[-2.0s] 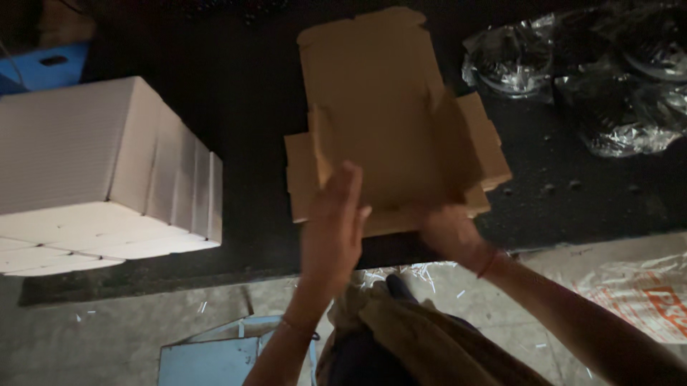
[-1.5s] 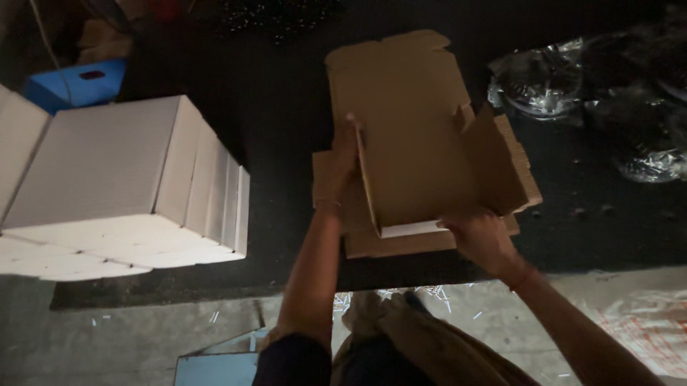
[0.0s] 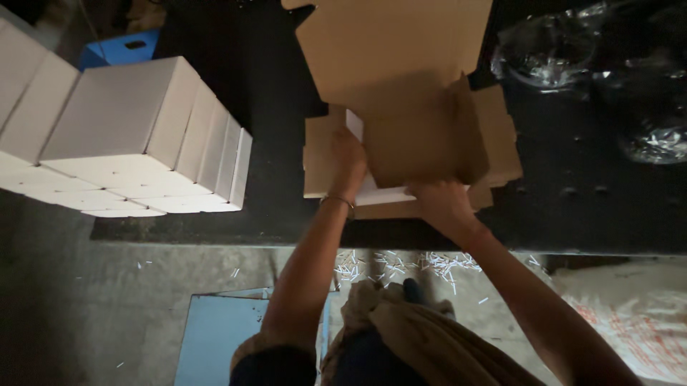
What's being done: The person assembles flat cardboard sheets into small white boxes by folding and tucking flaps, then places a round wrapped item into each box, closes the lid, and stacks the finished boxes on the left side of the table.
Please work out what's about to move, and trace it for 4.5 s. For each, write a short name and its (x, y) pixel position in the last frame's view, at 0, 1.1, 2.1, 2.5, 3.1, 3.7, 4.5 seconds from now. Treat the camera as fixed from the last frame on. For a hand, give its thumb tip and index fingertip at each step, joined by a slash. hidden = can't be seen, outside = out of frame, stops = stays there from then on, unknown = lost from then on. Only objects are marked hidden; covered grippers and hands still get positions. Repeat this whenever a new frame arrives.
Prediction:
white cardboard mailer box: (406, 131) (405, 128) (411, 131) (400, 131) (390, 117) (390, 118) (391, 153)
left hand: (367, 137)/(348, 124) (350, 135)/(345, 131) (474, 171)/(458, 151) (481, 179)/(460, 128) (473, 161)/(450, 82) (433, 128)/(437, 104) (441, 117)/(449, 117)
right hand: (415, 199)/(411, 194) (409, 192)/(406, 188) (508, 110)/(494, 113) (474, 126)/(465, 122) (469, 116)/(479, 114) (436, 134)/(446, 125) (449, 160)/(452, 138)

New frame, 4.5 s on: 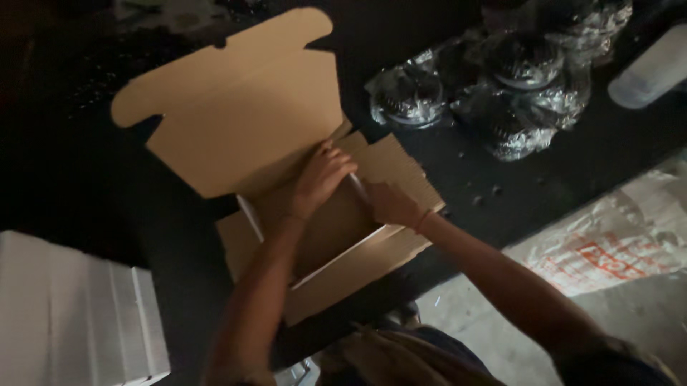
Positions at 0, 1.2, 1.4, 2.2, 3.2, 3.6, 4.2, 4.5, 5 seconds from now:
white cardboard mailer box: (317, 220) (300, 183) (300, 183) (316, 187) (324, 209) (319, 180) stops
round plastic-wrapped item: (408, 96) (324, 214) (318, 208) (323, 222) hidden hidden hidden hidden hidden
left hand: (348, 171)/(355, 168) (201, 228)/(183, 218) (211, 206)/(183, 196) (265, 189)/(238, 159) (302, 278)/(280, 242) (261, 199)/(218, 170) (237, 143)/(229, 166) (239, 145)/(234, 166) (248, 187)/(236, 172)
right hand: (370, 205)/(364, 185) (369, 225)/(352, 199) (348, 230)/(342, 222) (365, 156)/(360, 139) (387, 245)/(373, 200) (382, 148)/(382, 121) (382, 104)/(379, 104) (381, 106)/(378, 102) (387, 142)/(378, 120)

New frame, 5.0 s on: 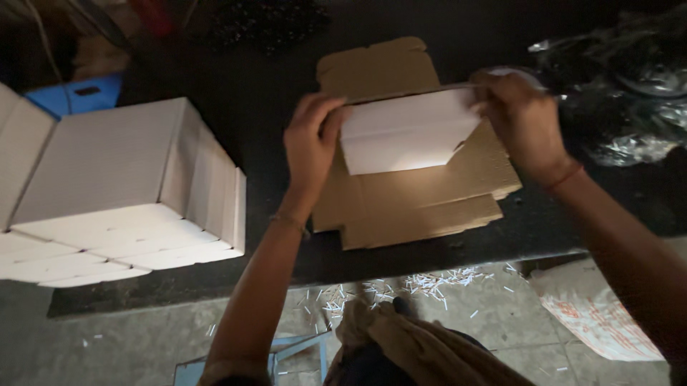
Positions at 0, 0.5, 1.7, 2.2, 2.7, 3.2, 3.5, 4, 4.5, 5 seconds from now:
white cardboard mailer box: (406, 131) (402, 126) (408, 124) (262, 118) (108, 134) (118, 145) stops
white cardboard mailer box: (410, 188) (410, 188) (410, 188) (410, 188) (410, 188) (410, 188) (404, 165) (406, 168) (404, 158) (407, 151)
left hand: (347, 116)/(341, 101) (352, 129)/(342, 118) (370, 136)/(363, 94) (184, 183)/(177, 126) (196, 156)/(165, 144) (211, 182)/(176, 171) (335, 217)/(309, 199) (321, 207)/(306, 195) (357, 214)/(344, 195) (417, 208)/(389, 181)
right hand: (480, 108)/(478, 83) (465, 113)/(466, 103) (451, 202)/(439, 205) (376, 50)/(337, 67) (196, 67)/(193, 73) (237, 125)/(230, 101) (457, 179)/(471, 153) (520, 182)/(525, 168) (493, 183)/(491, 166) (425, 196)/(429, 167)

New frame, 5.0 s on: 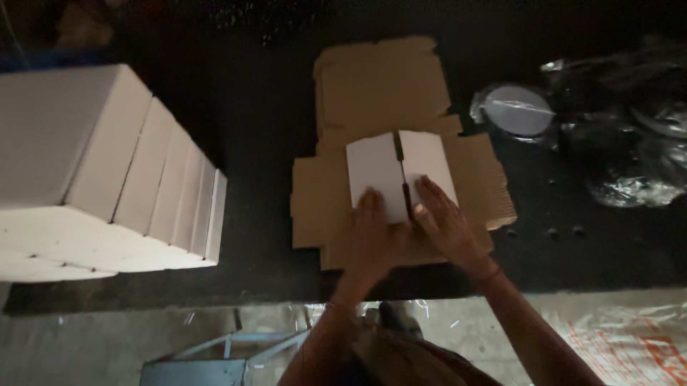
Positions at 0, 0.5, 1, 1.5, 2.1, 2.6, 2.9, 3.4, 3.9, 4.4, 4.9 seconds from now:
white cardboard mailer box: (397, 166) (397, 174) (394, 174) (388, 170) (390, 180) (390, 172) (399, 177) (402, 176) (405, 173) (395, 177) (395, 174)
left hand: (403, 225)/(376, 192) (338, 170)/(331, 157) (352, 142)/(337, 133) (326, 146)/(330, 147) (382, 156)/(374, 148) (298, 152)/(316, 151) (364, 290)/(354, 266) (384, 270)/(379, 253) (389, 232)/(362, 210) (331, 208)/(319, 193) (316, 214)/(317, 205)
right hand: (412, 214)/(420, 182) (465, 147)/(465, 140) (421, 152)/(436, 140) (447, 147)/(436, 148) (412, 159)/(415, 143) (518, 140)/(482, 144) (454, 301)/(440, 278) (417, 272)/(422, 261) (377, 256)/(396, 229) (380, 251)/(398, 235) (407, 251)/(400, 241)

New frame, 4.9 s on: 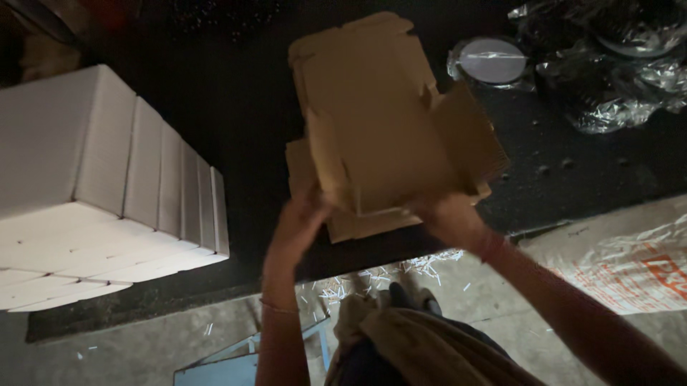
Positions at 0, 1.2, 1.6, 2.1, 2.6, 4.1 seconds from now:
white cardboard mailer box: (386, 139) (390, 147) (392, 150) (399, 147) (395, 149) (386, 148)
left hand: (318, 192)/(317, 186) (312, 120)/(332, 124) (326, 136)/(312, 127) (352, 139)/(327, 125) (370, 147)/(331, 140) (440, 166)/(430, 125)
right hand: (410, 213)/(402, 204) (411, 216)/(407, 213) (408, 214)/(406, 207) (404, 233)/(370, 210) (375, 226)/(374, 203) (455, 145)/(453, 141)

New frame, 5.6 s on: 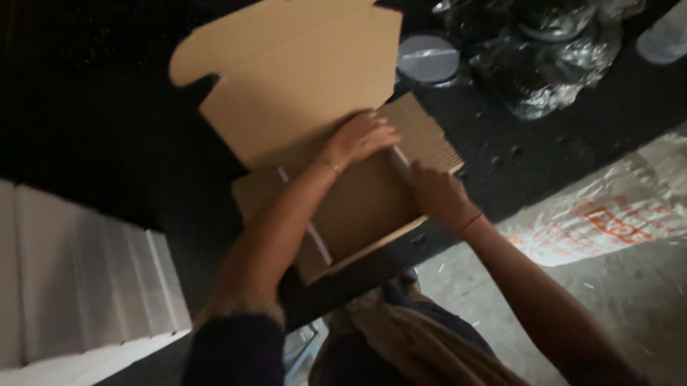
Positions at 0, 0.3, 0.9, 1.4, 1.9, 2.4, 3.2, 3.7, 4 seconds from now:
white cardboard mailer box: (354, 188) (342, 189) (335, 179) (341, 170) (335, 153) (335, 156) (347, 190) (328, 139) (328, 139)
round plastic-wrapped item: (428, 59) (428, 59) (422, 58) (434, 120) (345, 202) (345, 202) hidden hidden hidden
left hand: (392, 143)/(392, 145) (379, 152)/(381, 150) (386, 188)/(396, 182) (231, 186)/(196, 182) (261, 120)/(224, 112) (282, 166)/(248, 143) (338, 264)/(307, 220) (262, 142)/(233, 130) (241, 128)/(231, 126)
right hand: (418, 181)/(422, 169) (414, 193)/(416, 185) (424, 83)/(412, 60) (457, 120)/(462, 87) (392, 87)/(408, 56) (387, 112)/(382, 77) (417, 222)/(398, 178) (390, 93)/(389, 60) (401, 70)/(393, 59)

